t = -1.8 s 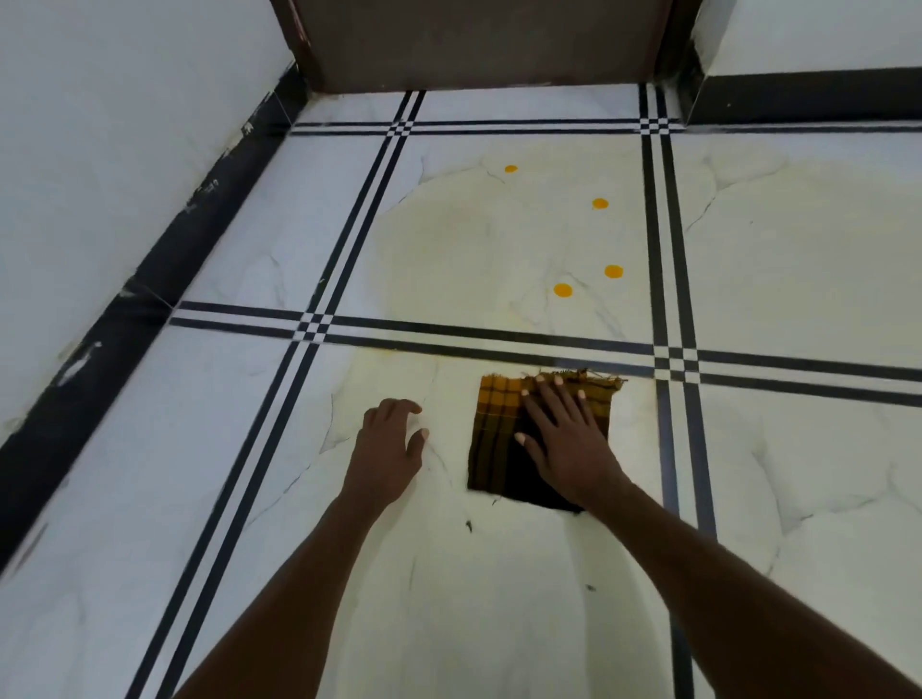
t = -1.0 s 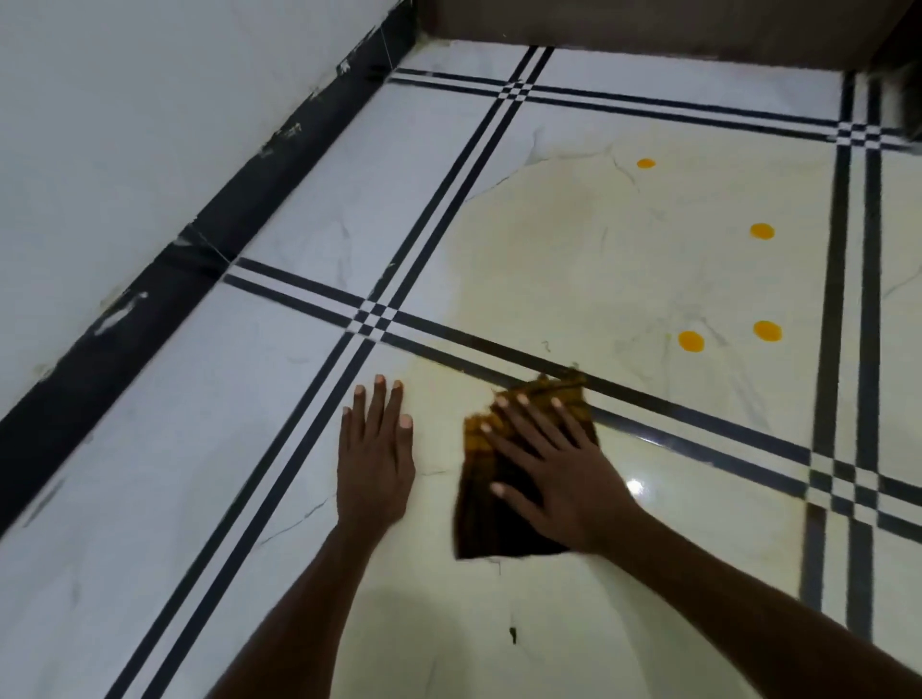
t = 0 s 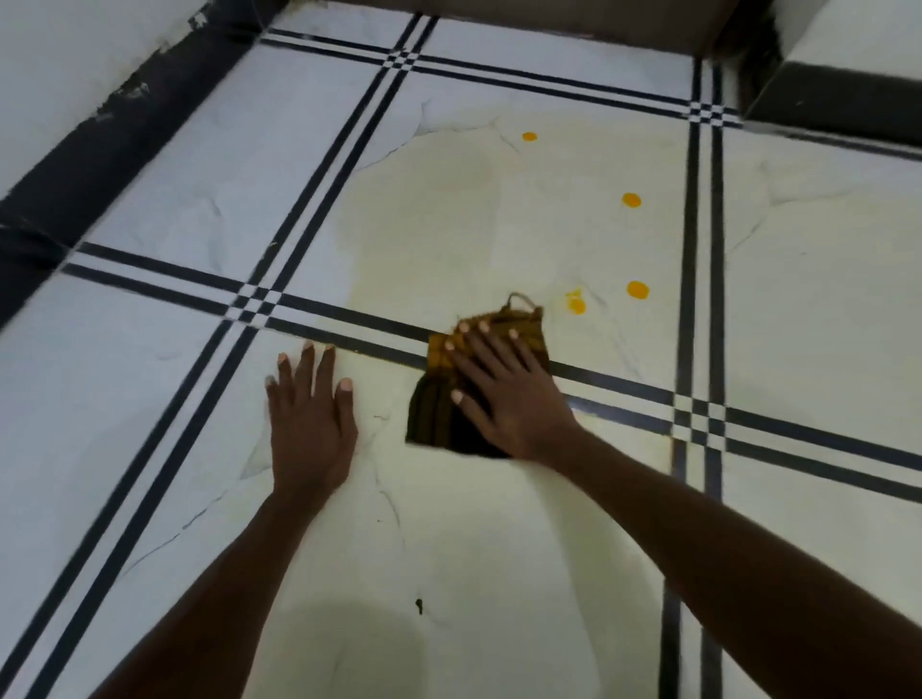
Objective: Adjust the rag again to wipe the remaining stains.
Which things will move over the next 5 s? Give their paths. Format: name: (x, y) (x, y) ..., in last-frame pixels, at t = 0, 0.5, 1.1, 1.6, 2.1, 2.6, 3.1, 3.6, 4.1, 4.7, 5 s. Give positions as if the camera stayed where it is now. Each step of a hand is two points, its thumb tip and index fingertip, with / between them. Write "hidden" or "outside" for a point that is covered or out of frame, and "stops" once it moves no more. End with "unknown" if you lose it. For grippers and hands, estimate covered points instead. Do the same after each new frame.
yellow and dark plaid rag: (478, 386) (580, 284) (558, 222) (554, 238) (549, 244) (561, 144) (616, 166) (571, 305) (451, 278) (413, 266) (526, 256)
left hand: (342, 383)/(325, 348) (481, 293)/(472, 258) (476, 248)/(475, 215) (477, 252)/(476, 217) (476, 251)/(474, 213) (475, 248)/(461, 211) (477, 241)/(456, 214) (427, 242)/(412, 221) (380, 238)/(370, 221) (339, 247)/(335, 232) (319, 225)/(325, 216)
right hand: (463, 390)/(460, 343) (557, 275)/(567, 244) (540, 211)/(555, 186) (527, 234)/(531, 205) (519, 241)/(525, 213) (536, 131)/(550, 114) (589, 158)/(597, 140) (558, 320)/(532, 287) (427, 288)/(412, 264) (384, 276)/(375, 253) (504, 270)/(487, 240)

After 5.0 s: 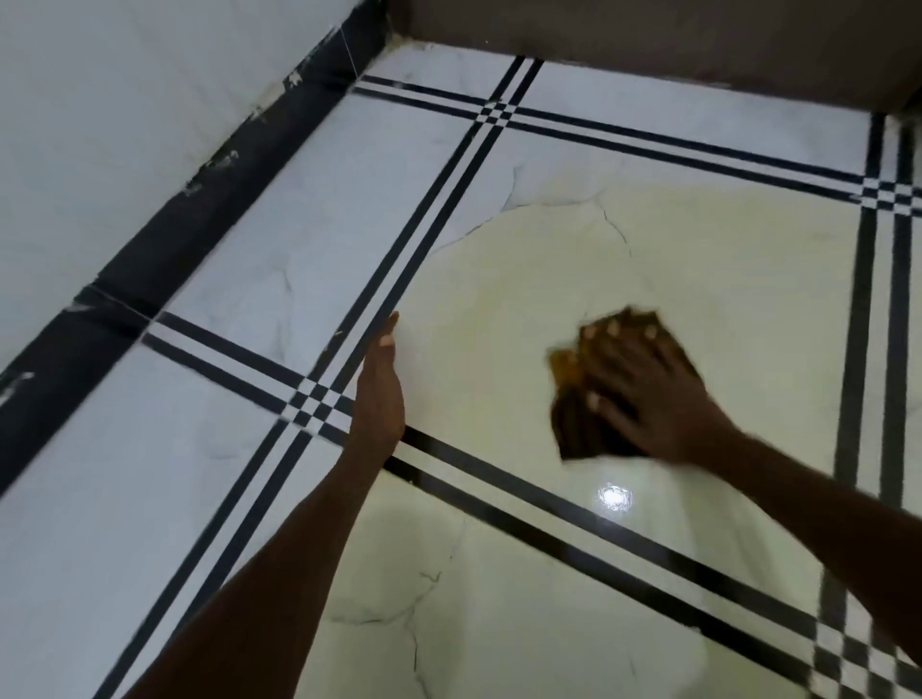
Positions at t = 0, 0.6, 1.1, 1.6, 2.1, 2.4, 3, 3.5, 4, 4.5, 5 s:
yellow and dark plaid rag: (622, 386) (587, 423) (601, 429) (630, 347) (656, 320) (736, 209) hidden hidden hidden hidden hidden
left hand: (383, 338)/(392, 318) (510, 367)/(495, 338) (569, 368)/(559, 367) (636, 264)/(645, 256) (638, 238)/(619, 223) (803, 126)/(746, 122) unknown
right hand: (592, 400)/(575, 356) (571, 402)/(579, 342) (620, 371)/(622, 327) (662, 314)/(612, 341) (679, 273)/(659, 262) (815, 115)/(793, 115) unknown

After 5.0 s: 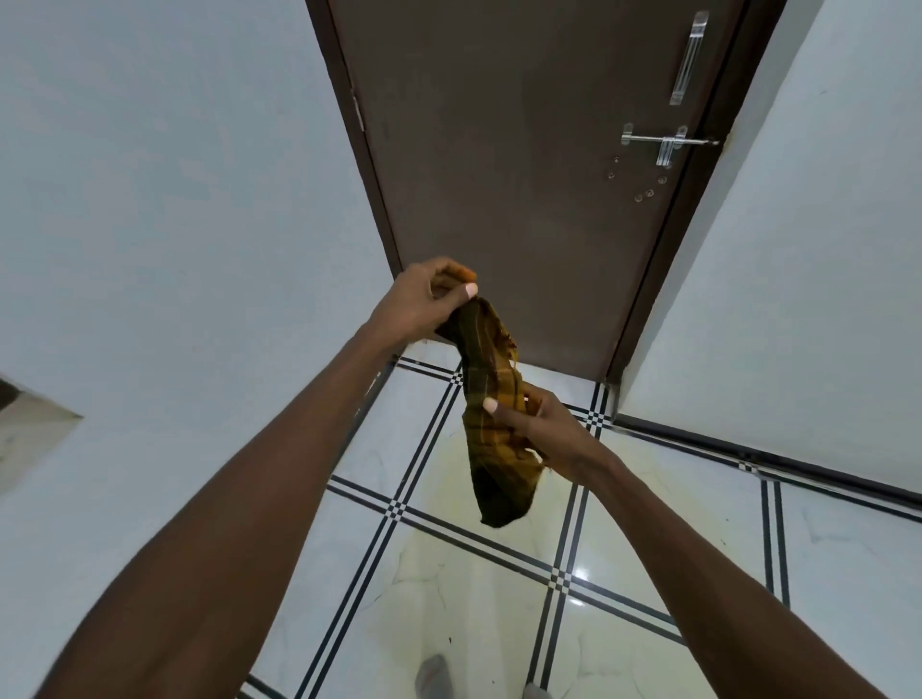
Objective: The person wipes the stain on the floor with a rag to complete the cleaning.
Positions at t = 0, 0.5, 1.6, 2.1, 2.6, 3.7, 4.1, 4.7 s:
yellow and dark plaid rag: (494, 411) (493, 428) (498, 415) (505, 427) (501, 452) (532, 386) (518, 456) (534, 436)
left hand: (474, 287)/(471, 280) (435, 399)/(445, 427) (432, 368)/(436, 369) (457, 411)/(455, 416) (450, 409)/(441, 399) (477, 355)/(479, 343) (491, 389)/(473, 386) (503, 422)/(500, 402)
right hand: (488, 401)/(485, 395) (503, 392)/(485, 393) (526, 371)/(520, 374) (524, 378)/(518, 380) (537, 399)/(562, 379) (589, 372)/(582, 376) (550, 404)/(567, 396) (565, 418)/(570, 412)

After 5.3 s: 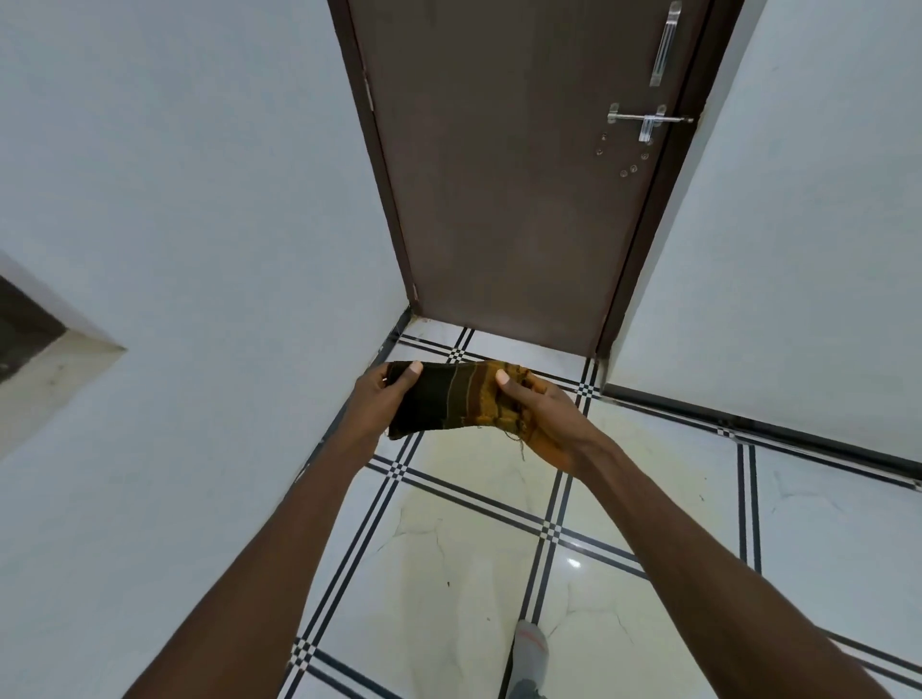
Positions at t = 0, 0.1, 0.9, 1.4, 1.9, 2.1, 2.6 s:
yellow and dark plaid rag: (461, 396) (445, 422) outside hidden hidden hidden hidden
left hand: (416, 363)/(413, 367) (395, 392)/(393, 389) outside unknown
right hand: (500, 379)/(490, 376) (484, 410)/(474, 399) outside unknown

